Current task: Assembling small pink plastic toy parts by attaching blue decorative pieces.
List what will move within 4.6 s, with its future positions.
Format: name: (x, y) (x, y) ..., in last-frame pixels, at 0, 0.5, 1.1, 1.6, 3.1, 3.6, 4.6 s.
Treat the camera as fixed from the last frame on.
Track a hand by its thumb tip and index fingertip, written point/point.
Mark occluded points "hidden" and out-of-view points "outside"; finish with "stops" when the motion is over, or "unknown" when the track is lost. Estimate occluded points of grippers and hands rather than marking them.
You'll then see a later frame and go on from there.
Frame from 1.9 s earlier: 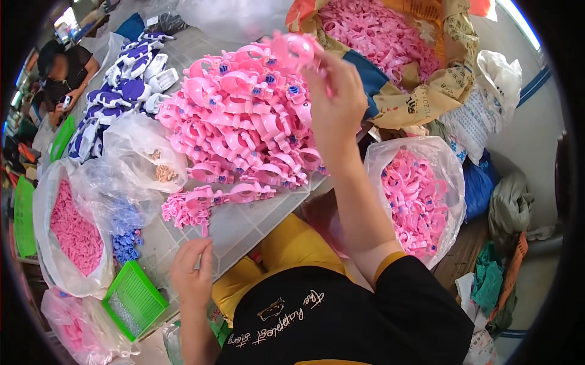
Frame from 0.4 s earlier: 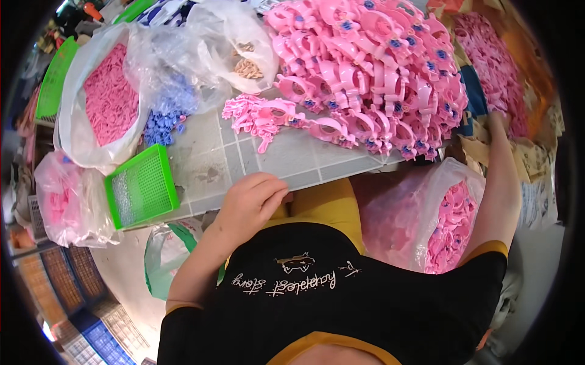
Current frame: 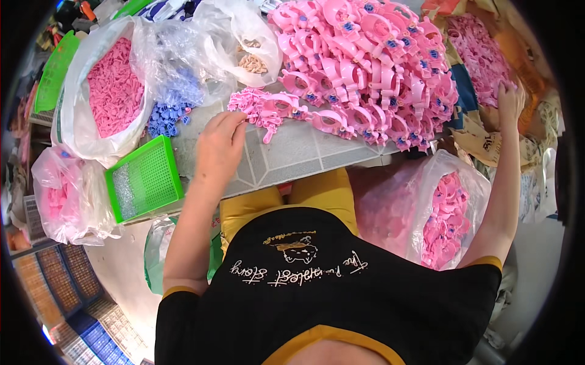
pink ring-shaped toy body: hidden (325, 161) (291, 144) (302, 135) (277, 118) (276, 122) (283, 126)
small blue decorative piece: hidden hidden hidden hidden hidden (188, 109) (276, 136)
left hand: (244, 126)/(242, 117) (256, 128)/(246, 111) (271, 98)/(268, 90) (281, 90)/(280, 77) (189, 122)/(190, 116) (190, 117)/(190, 105) (270, 137)/(263, 133)
right hand: (501, 81)/(506, 82) (336, 140)/(311, 142) (302, 144)/(283, 134) (308, 142)/(291, 130) (289, 127)/(276, 116) (286, 136)/(277, 121) (280, 144)/(277, 114)

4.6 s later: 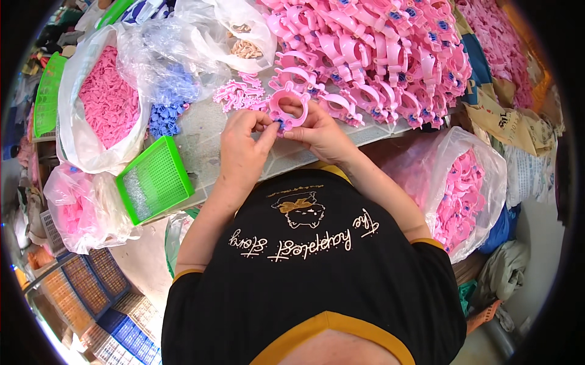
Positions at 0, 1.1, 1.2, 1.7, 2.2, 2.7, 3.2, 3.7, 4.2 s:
pink ring-shaped toy body: (287, 112) (278, 106) (277, 105) (276, 105) (275, 105) (276, 108) (273, 112) (273, 106) (280, 114)
tiny beige piece: hidden hidden (204, 78) (270, 118) (270, 118) hidden hidden hidden hidden
left hand: (274, 125)/(267, 123) (196, 75)/(193, 68) (203, 86)/(201, 74) (265, 126)/(265, 114) (267, 126)/(266, 115) (268, 126)/(269, 118) (245, 52)/(244, 52) (240, 53)/(241, 46) (276, 116)/(278, 109)
right hand: (286, 131)/(280, 99) (289, 122)/(280, 103) (289, 120)/(279, 102) (288, 122)/(279, 104) (287, 122)/(280, 106) (288, 124)/(281, 109) (290, 120)/(279, 109) (290, 112)/(277, 105) (292, 113)/(276, 109)

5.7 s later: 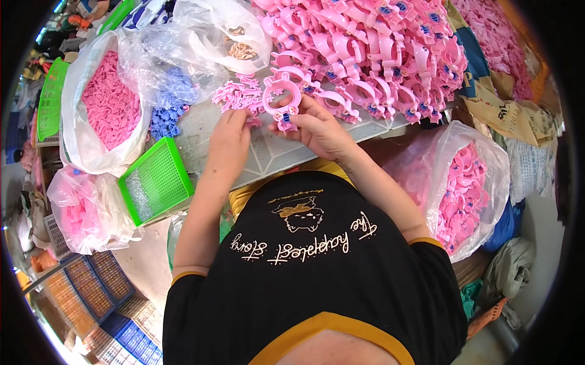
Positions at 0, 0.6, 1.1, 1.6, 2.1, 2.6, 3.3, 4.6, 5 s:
pink ring-shaped toy body: (282, 102) (283, 113) (273, 162) (271, 166) (282, 125) (273, 126) (278, 135) hidden hidden
small blue decorative piece: (286, 118) hidden hidden hidden (296, 134) hidden hidden hidden hidden
small pink toy limb: (253, 120) (254, 119) (272, 128) (272, 130) hidden hidden hidden hidden hidden
small pink toy limb: hidden hidden hidden hidden hidden (235, 94) (273, 119) hidden hidden
left hand: (247, 127)/(248, 119) (249, 122)/(245, 119) (262, 134)/(263, 124) (263, 136)/(265, 128) (249, 106)/(250, 96) (238, 100)/(239, 90) (271, 141)/(275, 127) (255, 136)/(253, 132) (256, 152)/(255, 147)
right hand: (291, 116)/(280, 101) (282, 133)/(285, 113) (290, 158)/(282, 147) (288, 161)/(279, 149) (289, 142)/(286, 112) (296, 131)/(286, 115) (295, 151)/(281, 138) (482, 42)/(488, 39) (479, 41)/(483, 33)

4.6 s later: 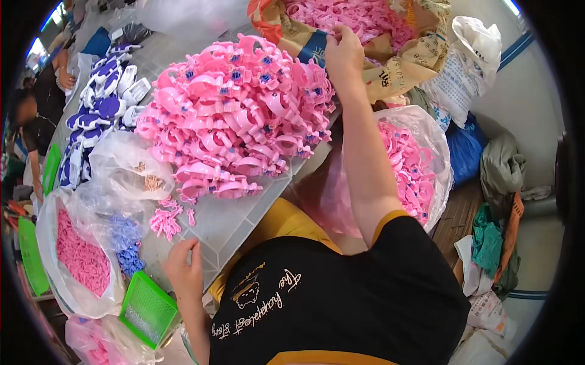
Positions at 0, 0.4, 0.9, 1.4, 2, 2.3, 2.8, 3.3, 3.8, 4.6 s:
pink ring-shaped toy body: hidden hidden hidden hidden (241, 256) (212, 250) (182, 226) (182, 225) (189, 216) (187, 210)
small blue decorative piece: hidden hidden hidden hidden hidden hidden (184, 243) (188, 237) (198, 229) (195, 221)
left hand: (194, 245)/(191, 242) (203, 255)/(201, 252) (210, 253)/(208, 251) (187, 246)/(183, 240) (156, 245)/(152, 243) (140, 263)/(139, 264) (187, 252)/(181, 248) (195, 251)/(187, 241) (166, 238)/(160, 232) (142, 200)/(141, 196)
right hand: (323, 38)/(327, 31) (334, 31)/(334, 21) (330, 31)/(329, 19) (363, 11)/(358, 4) (230, 267)/(216, 253) (202, 247)/(203, 245) (188, 231)/(180, 215) (194, 233)/(181, 206) (199, 221)/(186, 206) (197, 213)/(186, 204)

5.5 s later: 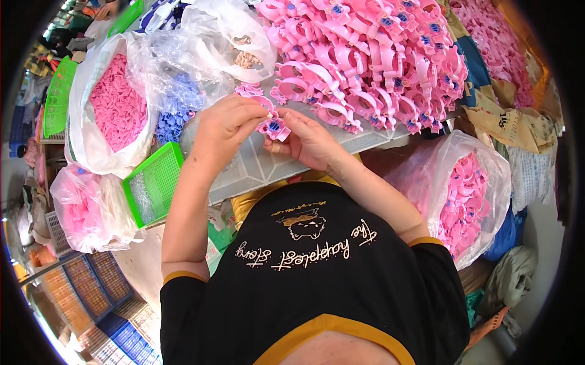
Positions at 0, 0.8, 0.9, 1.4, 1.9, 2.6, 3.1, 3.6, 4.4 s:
tiny beige piece: hidden hidden hidden hidden hidden (218, 100) (258, 127) hidden hidden
left hand: (256, 115)/(262, 108) (264, 131)/(270, 121) (259, 128)/(264, 119) (198, 64)/(207, 57) (202, 84)/(204, 77) (212, 103)/(217, 91) (252, 133)/(252, 123) (261, 132)/(260, 123) (241, 127)/(237, 115)
right hand: (288, 112)/(269, 110) (282, 116)/(266, 121) (282, 121)/(269, 120) (281, 124)/(270, 115) (280, 125)/(270, 117) (279, 125)/(269, 118) (279, 125)/(270, 114) (277, 133)/(271, 114) (278, 130)/(272, 116)

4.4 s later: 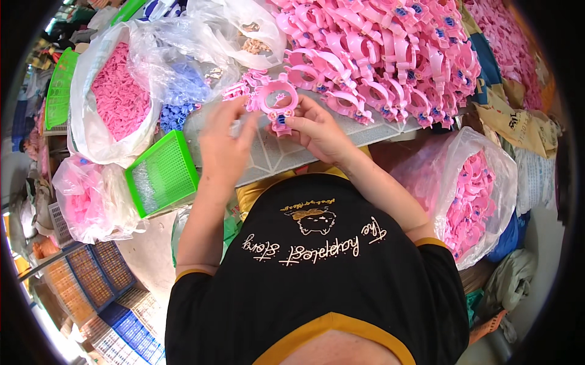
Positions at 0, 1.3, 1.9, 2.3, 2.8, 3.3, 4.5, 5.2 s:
pink ring-shaped toy body: (278, 103) (288, 140) (277, 166) (273, 155) (276, 120) (281, 148) (311, 62) outside
small blue decorative piece: (281, 120) hidden hidden hidden (291, 133) hidden hidden hidden
small pink toy limb: hidden (245, 101) (277, 126) (278, 123) hidden hidden hidden hidden
small pink toy limb: hidden hidden hidden hidden (234, 110) (268, 122) hidden hidden
left hand: (248, 113)/(244, 101) (253, 107)/(250, 104) (270, 135)/(270, 124) (257, 123)/(260, 116) (233, 111)/(227, 106) (267, 128)/(262, 113) (239, 118)/(234, 105) (277, 148)/(276, 143)
right hand: (286, 118)/(280, 103) (301, 139)/(300, 124) (297, 157)/(292, 149) (294, 152)/(286, 143) (292, 133)/(287, 107) (302, 152)/(280, 143) (337, 72)/(333, 55) outside

